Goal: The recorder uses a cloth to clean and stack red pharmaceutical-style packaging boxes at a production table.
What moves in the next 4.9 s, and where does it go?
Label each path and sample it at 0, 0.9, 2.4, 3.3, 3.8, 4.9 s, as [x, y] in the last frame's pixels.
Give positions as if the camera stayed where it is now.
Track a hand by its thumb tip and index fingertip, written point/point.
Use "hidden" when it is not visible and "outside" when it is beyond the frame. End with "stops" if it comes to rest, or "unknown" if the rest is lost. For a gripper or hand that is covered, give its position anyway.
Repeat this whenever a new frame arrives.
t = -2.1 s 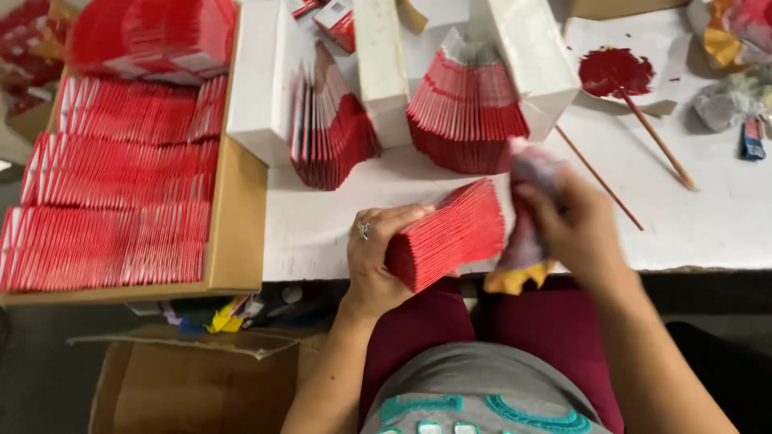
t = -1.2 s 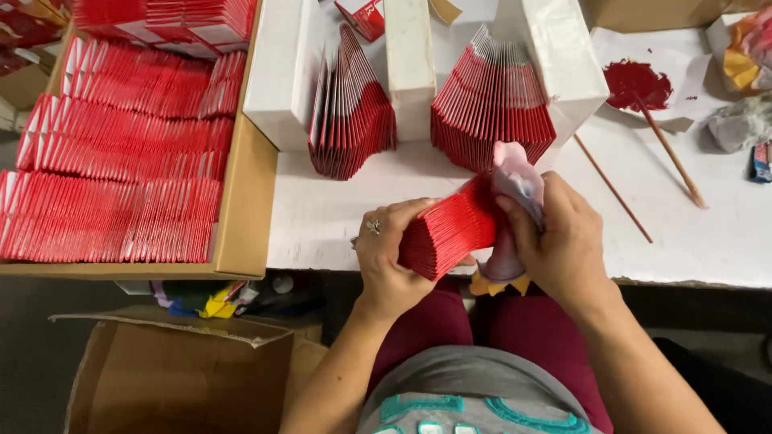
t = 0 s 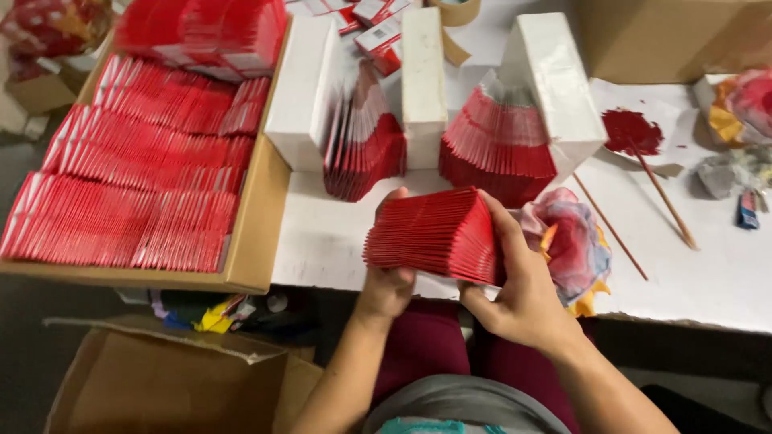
stack of flat red cartons: [434, 235] [400, 276] [323, 299] [301, 212] [403, 239] [434, 256]
stack of flat red cartons: [362, 142] [362, 142] [346, 159] [459, 242] [499, 202] [411, 189]
left hand: [407, 281]/[399, 192] [407, 294]/[381, 233] [308, 312]/[275, 275] [307, 249]/[284, 224] [352, 257]/[368, 232] [353, 231]/[402, 217]
right hand: [468, 288]/[485, 195] [422, 316]/[395, 232] [386, 174]/[355, 171] [470, 281]/[472, 284] [472, 276]/[466, 287] [436, 288]/[479, 174]

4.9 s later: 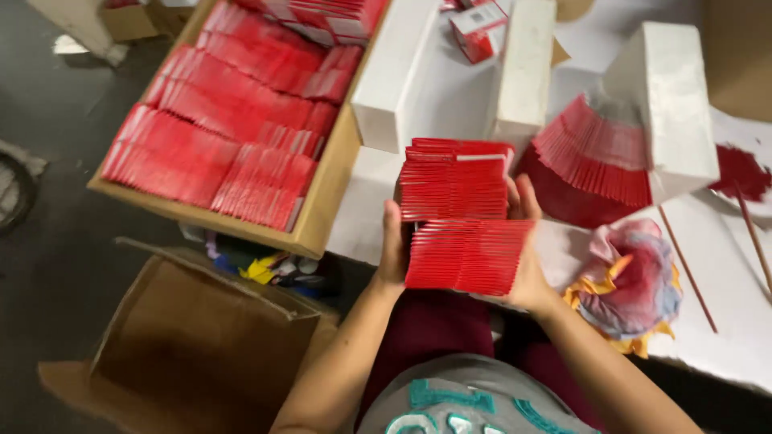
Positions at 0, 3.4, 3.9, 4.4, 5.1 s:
stack of flat red cartons: [464, 256] hidden hidden [219, 22] [219, 22]
stack of flat red cartons: [455, 183] hidden hidden outside outside
left hand: [387, 215]/[439, 210] [345, 233]/[346, 195] unknown

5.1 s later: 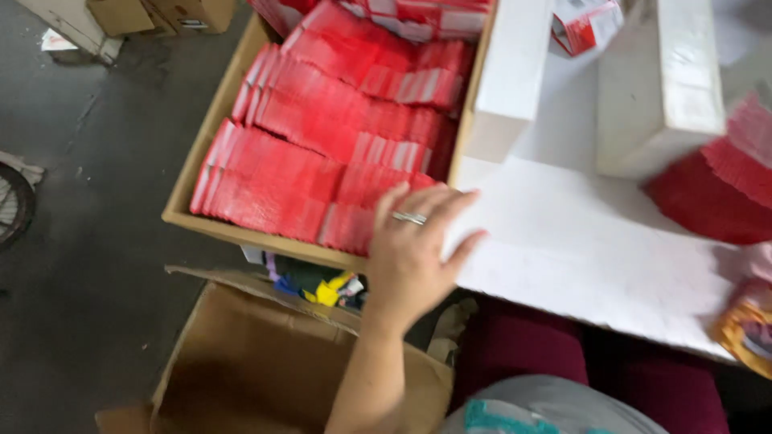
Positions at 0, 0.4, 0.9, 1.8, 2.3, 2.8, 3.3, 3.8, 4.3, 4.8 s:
pink and yellow stained cloth: [748, 311] [748, 311] [748, 311] [748, 311] [740, 287] outside [717, 295] outside outside outside
stack of flat red cartons: [721, 175] [721, 175] [721, 175] [721, 175] [721, 175] [731, 156] [716, 142] [766, 153] stops
left hand: [486, 231]/[472, 190] [502, 258]/[478, 246] [380, 232]/[322, 229] [685, 231]/[673, 177] [765, 226]/[691, 136] outside/[703, 143] [750, 195]/[654, 142] [692, 233]/[651, 162] [629, 266]/[614, 215] [631, 265]/[622, 224]
right hand: [741, 266]/[731, 252] [627, 329]/[613, 303] [646, 330]/[636, 318] [696, 335]/[696, 322] outside [762, 249]/outside [763, 207]/outside outside outside outside

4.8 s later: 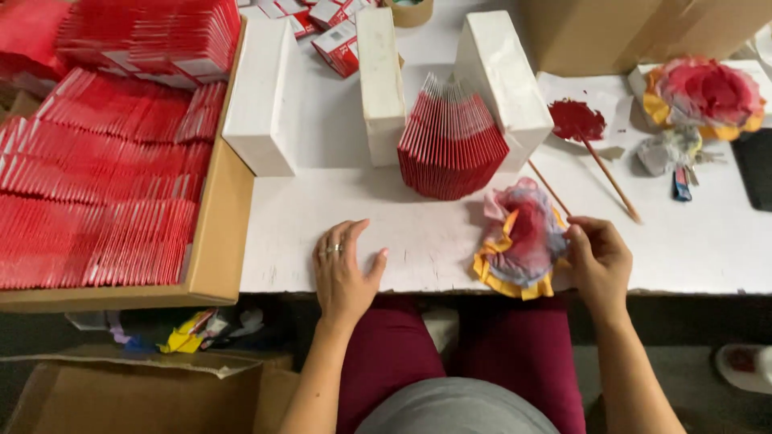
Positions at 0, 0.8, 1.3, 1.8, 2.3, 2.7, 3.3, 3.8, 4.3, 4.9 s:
pink and yellow stained cloth: [521, 237] [521, 237] [521, 237] [521, 237] [521, 237] [521, 237] [521, 237] [523, 221] [516, 235] [550, 202]
stack of flat red cartons: [450, 142] [412, 162] [407, 219] [443, 213] [401, 242] [400, 239] [381, 226] [449, 263] [460, 262] [477, 266]
left hand: [386, 252]/[362, 221] [426, 207]/[342, 156] [415, 269]/[336, 194] [429, 283]/[362, 202] [412, 297]/[361, 214] [412, 286]/[373, 207] [355, 256]/[374, 182] [402, 275]/[480, 215] [410, 275]/[485, 209] [430, 272]/[498, 218]
right hand: [573, 231]/[572, 224] [455, 216]/[464, 166] [472, 198]/[451, 179] [513, 162]/[495, 172] [456, 228]/[448, 175] [401, 306]/[393, 198] [563, 221]/[567, 202] [533, 204]/[528, 192] [530, 212]/[493, 199] [552, 217]/[534, 197]

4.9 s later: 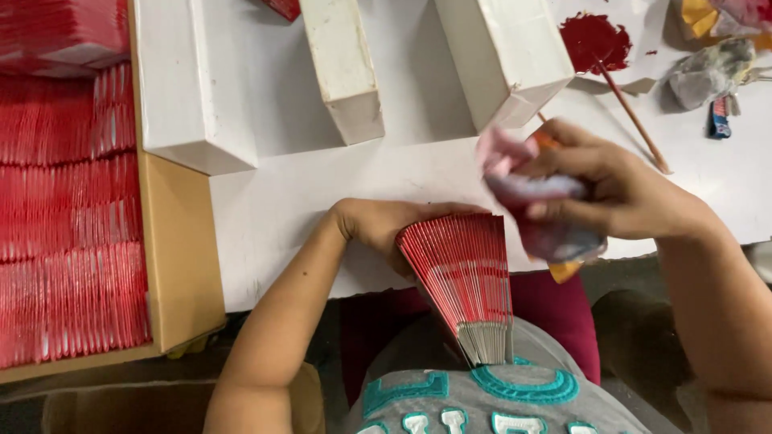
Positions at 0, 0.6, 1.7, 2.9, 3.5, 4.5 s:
pink and yellow stained cloth: [540, 205] [485, 217] [457, 226] [463, 258] [448, 302] [413, 292]
stack of flat red cartons: [462, 280] [459, 295] [455, 295] [468, 303] [472, 315] [475, 316]
left hand: [412, 289]/[480, 213] [410, 290]/[452, 243] [408, 295]/[458, 236] [410, 299]/[452, 247] [410, 290]/[431, 267] [418, 242]/[437, 233]
right hand: [544, 216]/[521, 194] [489, 209]/[459, 211] [463, 220]/[439, 219] [419, 235]/[417, 219] [395, 237]/[403, 219] [377, 243]/[376, 221]

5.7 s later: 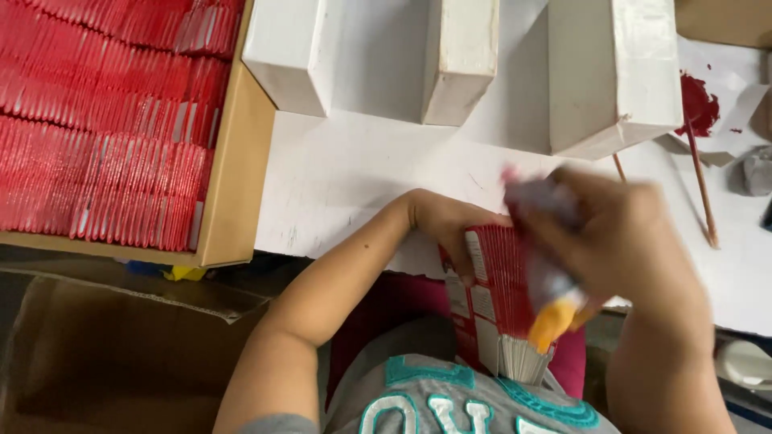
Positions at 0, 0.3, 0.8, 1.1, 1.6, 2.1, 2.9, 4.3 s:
pink and yellow stained cloth: [545, 259] [541, 226] [590, 248] [578, 229] [640, 223] [589, 266] [531, 284] [589, 228]
stack of flat red cartons: [497, 301] [512, 310] [498, 289] [504, 295] [505, 280] [520, 291] [565, 226] [519, 244]
left hand: [464, 289]/[503, 276] [469, 287]/[519, 254] [450, 280]/[518, 245] [454, 282]/[527, 235] [451, 284]/[544, 220] [465, 305]/[545, 223] [503, 248]/[555, 174] [488, 256]/[548, 181]
right hand: [513, 207]/[525, 194] [521, 183]/[526, 167] [558, 197]/[572, 191] [564, 179]/[574, 171] [633, 196]/[630, 186] [607, 240]/[606, 217] [587, 307]/[573, 286] [606, 238]/[601, 214]

